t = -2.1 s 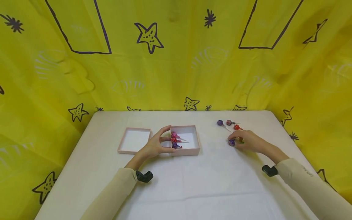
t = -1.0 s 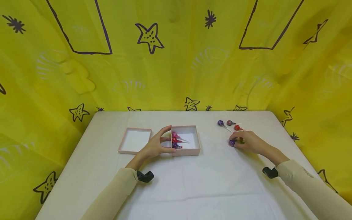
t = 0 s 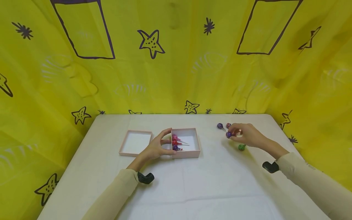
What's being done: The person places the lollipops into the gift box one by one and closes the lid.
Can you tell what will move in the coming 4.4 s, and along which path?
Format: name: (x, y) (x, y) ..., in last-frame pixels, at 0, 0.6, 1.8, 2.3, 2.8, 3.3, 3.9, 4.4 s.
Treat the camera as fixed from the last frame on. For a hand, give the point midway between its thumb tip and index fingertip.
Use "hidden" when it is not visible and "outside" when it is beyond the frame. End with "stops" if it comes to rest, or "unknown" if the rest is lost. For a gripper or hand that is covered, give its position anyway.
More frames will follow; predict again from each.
purple lollipop: (229, 134) (222, 122) (182, 127) (177, 136) (176, 144) (176, 146) stops
right hand: (233, 137) (225, 124) (185, 129) (180, 138) (179, 145) (178, 148) (178, 149) (181, 145)

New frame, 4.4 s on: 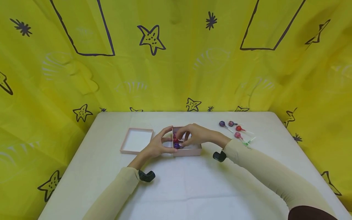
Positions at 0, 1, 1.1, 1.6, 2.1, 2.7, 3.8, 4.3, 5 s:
right hand: (182, 144) (217, 133) (220, 133) (228, 137) (234, 139) (245, 145) (247, 148) (248, 151) (243, 147)

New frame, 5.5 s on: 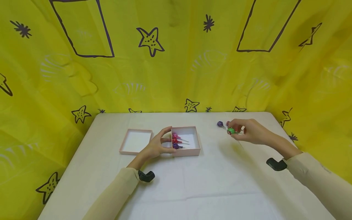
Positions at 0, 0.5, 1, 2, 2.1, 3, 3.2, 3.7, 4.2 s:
green lollipop: (231, 131) (223, 123) (216, 117) (195, 118) (191, 119) (179, 131) (178, 133) (176, 137) (176, 139)
right hand: (233, 134) (225, 126) (218, 121) (196, 121) (193, 122) (180, 133) (179, 136) (177, 140) (177, 141)

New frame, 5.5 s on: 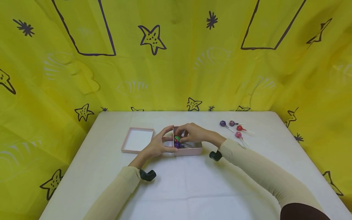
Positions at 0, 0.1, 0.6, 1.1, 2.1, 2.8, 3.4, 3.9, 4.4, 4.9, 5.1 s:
dark purple lollipop: (223, 123) (223, 123) (223, 123) (223, 123) (223, 123) (223, 123) (223, 122) (224, 122) (223, 123) (219, 120) (218, 118)
right hand: (180, 141) (181, 140) (181, 137) (191, 131) (217, 120) (223, 123) (224, 124) (225, 125) (224, 125) (221, 122) (220, 119)

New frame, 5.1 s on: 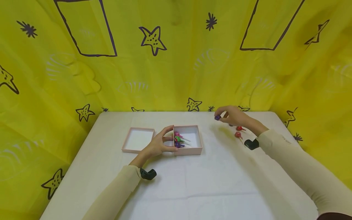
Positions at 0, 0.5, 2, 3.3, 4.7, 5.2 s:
dark purple lollipop: (217, 117) (210, 114) (181, 128) (177, 133) stops
right hand: (220, 119) (212, 115) (184, 129) (180, 133) (181, 134) (183, 133)

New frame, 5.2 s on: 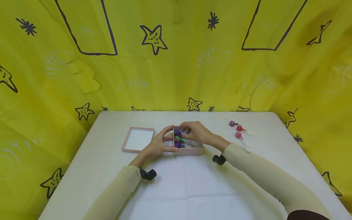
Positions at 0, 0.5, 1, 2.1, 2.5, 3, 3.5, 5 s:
right hand: (183, 133) (191, 130) (208, 127) (235, 130) (239, 134) (239, 136) (240, 136) (238, 132)

